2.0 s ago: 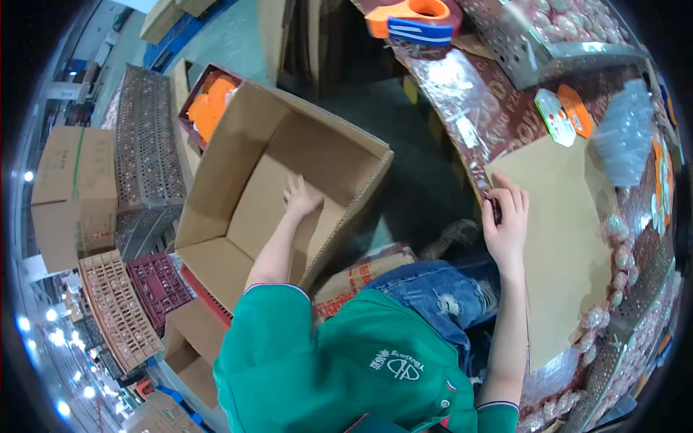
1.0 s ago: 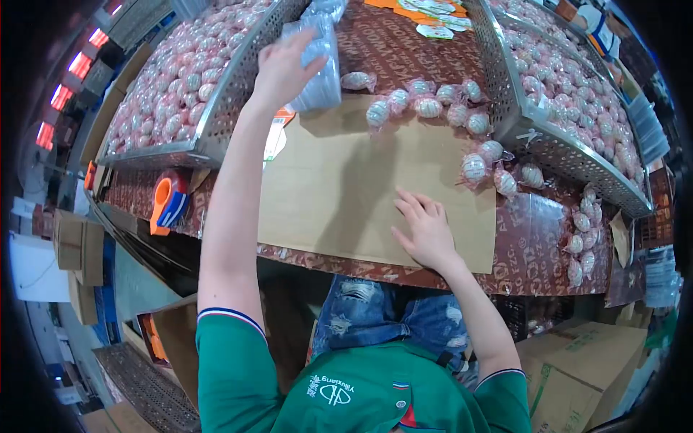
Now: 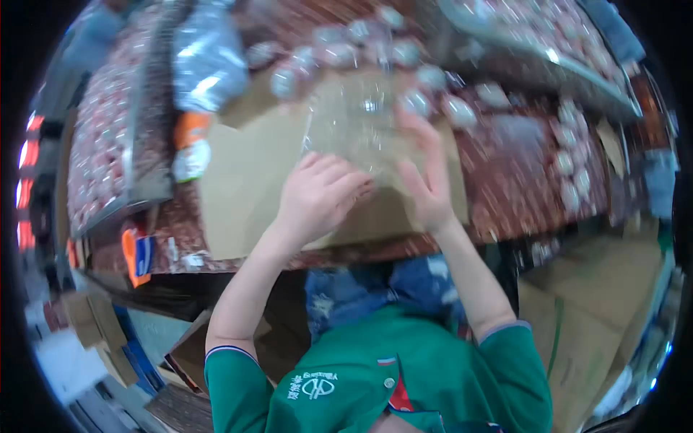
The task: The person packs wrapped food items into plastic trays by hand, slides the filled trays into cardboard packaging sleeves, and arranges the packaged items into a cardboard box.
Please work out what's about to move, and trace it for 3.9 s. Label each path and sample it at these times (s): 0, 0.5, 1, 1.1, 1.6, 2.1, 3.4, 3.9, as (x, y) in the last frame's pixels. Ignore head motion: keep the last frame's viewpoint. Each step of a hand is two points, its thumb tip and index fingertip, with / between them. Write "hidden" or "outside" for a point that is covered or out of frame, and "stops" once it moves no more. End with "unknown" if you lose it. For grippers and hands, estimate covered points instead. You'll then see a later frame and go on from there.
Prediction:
clear plastic clamshell tray: (352, 130) (369, 143) (364, 148) (363, 153) (342, 142) (349, 140) (344, 139) (377, 148)
egg in pink-printed wrapper: (431, 78) (431, 78) (410, 112) (403, 123) (369, 135) (367, 129) (360, 144) (389, 160)
egg in pink-printed wrapper: (416, 104) (412, 123) (408, 142) (407, 156) (362, 171) (356, 164) (366, 164) (393, 179)
left hand: (351, 185)/(353, 176) (351, 171)/(345, 133) (349, 165)/(348, 139) (346, 165)/(344, 140) (342, 160)/(341, 140) (341, 161)/(340, 136) (371, 182)/(346, 140) (300, 115)/(309, 84)
right hand: (386, 164)/(391, 130) (392, 147)/(399, 116) (410, 161)/(398, 115) (412, 171)/(392, 133) (355, 192)/(353, 150) (350, 179)/(351, 144) (351, 171)/(350, 136) (382, 176)/(383, 150)

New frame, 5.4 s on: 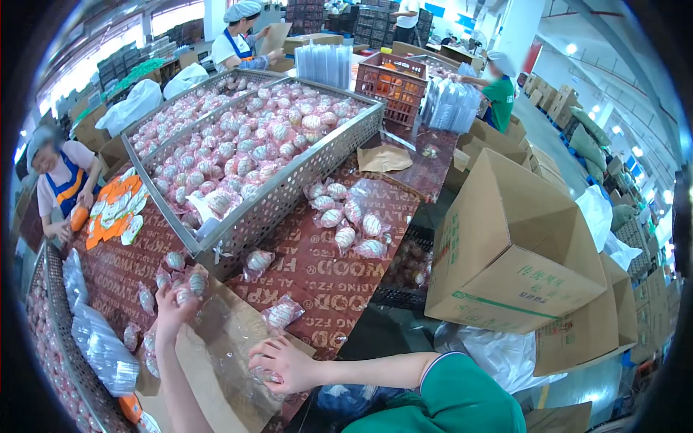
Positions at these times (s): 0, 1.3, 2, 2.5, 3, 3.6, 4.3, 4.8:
clear plastic clamshell tray: (247, 355) (244, 353) (228, 361) (221, 375) (219, 381) (217, 384) (222, 394) (222, 388)
egg in pink-printed wrapper: hidden hidden (238, 365) (236, 378) (231, 383) (224, 386) (220, 375) (215, 369)
egg in pink-printed wrapper: (270, 375) (258, 375) hidden hidden hidden (246, 401) (240, 390) (232, 389)
egg in pink-printed wrapper: (197, 284) (183, 366) (216, 378) (232, 408) (226, 408) (235, 412) (224, 406) (223, 400)
egg in pink-printed wrapper: (183, 296) (166, 356) (205, 367) (221, 391) (216, 392) (212, 395) (203, 390) (201, 383)
left hand: (191, 302)/(179, 287) (197, 375)/(182, 360) (227, 378)/(210, 365) (244, 405)/(229, 394) (234, 396)/(220, 389) (241, 406)/(227, 401) (240, 407)/(201, 398) (235, 405)/(210, 373)
right hand: (269, 381)/(255, 366) (258, 381)/(244, 367) (236, 372)/(230, 364) (236, 382)/(225, 374) (229, 391)/(215, 380) (227, 389)/(211, 375) (242, 401)/(213, 388) (239, 394)/(215, 382)

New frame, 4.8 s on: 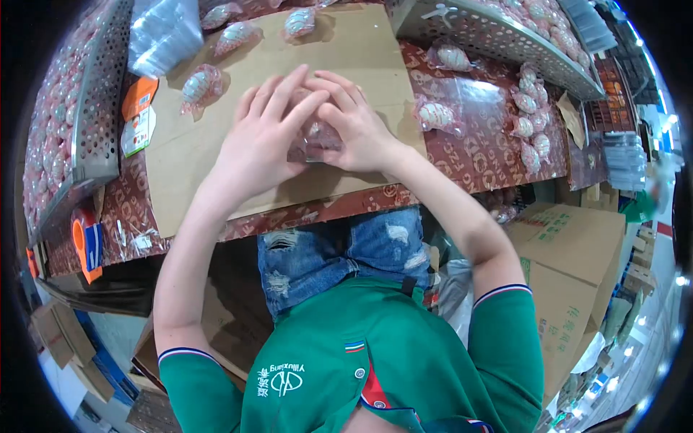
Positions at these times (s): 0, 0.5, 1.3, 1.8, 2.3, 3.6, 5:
clear plastic clamshell tray: (306, 124) (314, 105) (327, 126) (326, 136) (362, 278) (363, 307) (365, 322)
egg in pink-printed wrapper: (324, 96) (329, 84) (343, 102) (318, 107) (344, 263) (346, 296) (346, 315)
egg in pink-printed wrapper: (319, 134) (330, 120) (346, 136) (345, 142) (377, 257) (379, 291) (386, 307)
egg in pink-printed wrapper: (293, 138) (301, 129) hidden hidden (380, 292) (380, 319) (382, 333)
egg in pink-printed wrapper: (289, 97) (298, 85) hidden hidden (345, 300) (344, 325) (346, 340)
left hand: (296, 157)/(322, 93) (317, 142)/(323, 73) (327, 164)/(341, 97) (345, 168)/(294, 118) (347, 242)/(359, 236) (341, 280)/(348, 280) (339, 296)/(350, 299)
right hand: (314, 147)/(307, 111) (336, 146)/(350, 109) (349, 133)/(360, 105) (315, 159)/(360, 113) (370, 269)/(369, 236) (383, 301)/(368, 277) (386, 320)/(368, 303)

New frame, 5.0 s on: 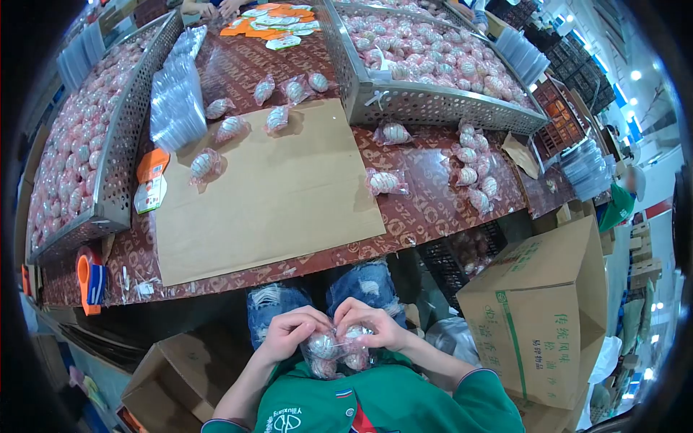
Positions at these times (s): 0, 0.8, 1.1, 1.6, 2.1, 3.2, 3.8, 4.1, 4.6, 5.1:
clear plastic clamshell tray: (339, 350) (328, 346) (319, 342) (318, 335) (299, 196) (280, 200) (258, 201) (260, 190) (291, 192) (306, 195)
egg in pink-printed wrapper: (322, 344) (309, 342) (303, 340) (303, 337) (294, 180) (267, 182) hidden hidden hidden hidden
egg in pink-printed wrapper: (356, 336) (339, 330) (330, 325) (328, 320) (313, 189) (287, 181) hidden hidden hidden hidden
egg in pink-printed wrapper: (356, 359) (346, 355) (339, 351) (339, 347) hidden (292, 201) hidden hidden hidden hidden
egg in pink-printed wrapper: (324, 367) (316, 363) (310, 360) (311, 357) hidden (272, 204) hidden hidden hidden hidden
orange and white cardboard sleeve: (151, 180) (151, 180) (151, 180) (151, 180) (151, 180) (151, 180) (151, 180) (151, 180) (151, 180) (199, 251)
left hand: (313, 326)/(325, 333) (318, 332)/(318, 325) (315, 331)/(314, 325) (308, 318)/(318, 300) (303, 219)/(310, 187) (246, 208)/(235, 194) (247, 202)/(243, 193) (262, 220)/(247, 208) (205, 202)/(198, 187) (219, 304)/(200, 267)
right hand: (356, 345)/(340, 334) (332, 330)/(327, 312) (332, 326)/(324, 302) (346, 329)/(351, 326) (314, 205)/(311, 205) (300, 194)/(303, 201) (262, 199)/(262, 172) (260, 182)/(258, 167) (287, 190)/(286, 167) (307, 190)/(304, 166)

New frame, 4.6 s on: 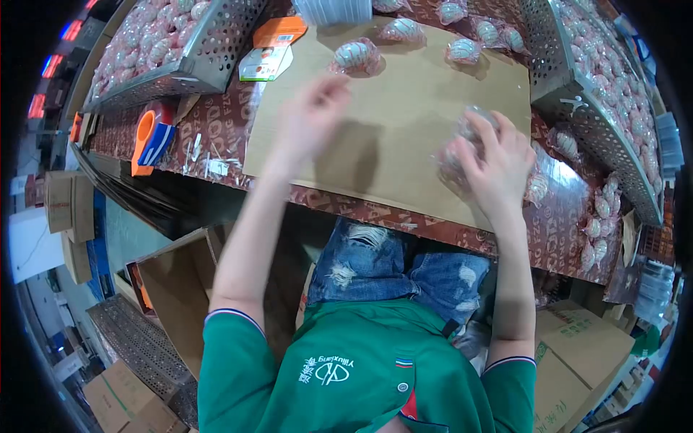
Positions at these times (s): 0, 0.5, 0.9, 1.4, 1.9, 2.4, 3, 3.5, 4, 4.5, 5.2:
clear plastic clamshell tray: (474, 154) (485, 165) (497, 173) (497, 173) (497, 173) (497, 173) (505, 164) (485, 200) (474, 204) (466, 169) (495, 167)
orange and white cardboard sleeve: (273, 48) (310, 154) (359, 149) (436, 226) (438, 202) (393, 192) (405, 164) (413, 171) (402, 185) (432, 139) (466, 165)
left hand: (348, 101)/(343, 78) (307, 222)/(304, 173) (345, 192)/(340, 162) (405, 216)/(418, 174) (401, 204)/(409, 162) (367, 173)/(382, 158) (408, 124)/(404, 124) (424, 128)/(424, 140) (409, 155)/(402, 130) (413, 161)/(394, 129) (450, 192)/(429, 125)
right hand: (461, 143)/(473, 116) (481, 156)/(493, 129) (400, 233)/(432, 155) (463, 215)/(461, 204) (436, 221)/(440, 195) (394, 210)/(436, 148) (488, 182)/(521, 145) (454, 211)/(479, 160) (456, 194)/(475, 169) (467, 176)/(489, 157) (491, 172)/(502, 146)

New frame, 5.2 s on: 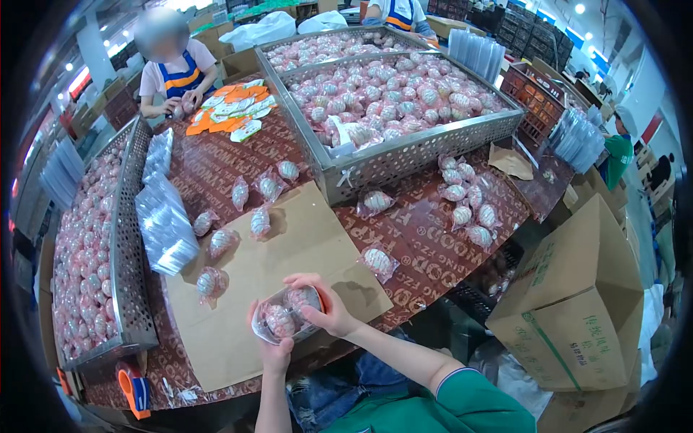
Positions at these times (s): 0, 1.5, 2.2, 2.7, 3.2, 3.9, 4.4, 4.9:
clear plastic clamshell tray: (287, 314) (325, 320) (315, 327) (306, 331) (298, 333) (259, 374) outside outside
orange and white cardboard sleeve: (290, 315) (308, 323) (308, 326) (300, 329) (298, 329) (268, 356) outside (249, 430)
left hand: (291, 339)/(261, 305) (630, 287)/(618, 285) unknown
right hand: (301, 309)/(296, 287) (311, 315)/(309, 297) (311, 318)/(308, 300) (309, 317)/(306, 301) (310, 320)/(306, 303) (276, 338)/(265, 317) (237, 417)/(228, 415) (225, 413)/(222, 412)

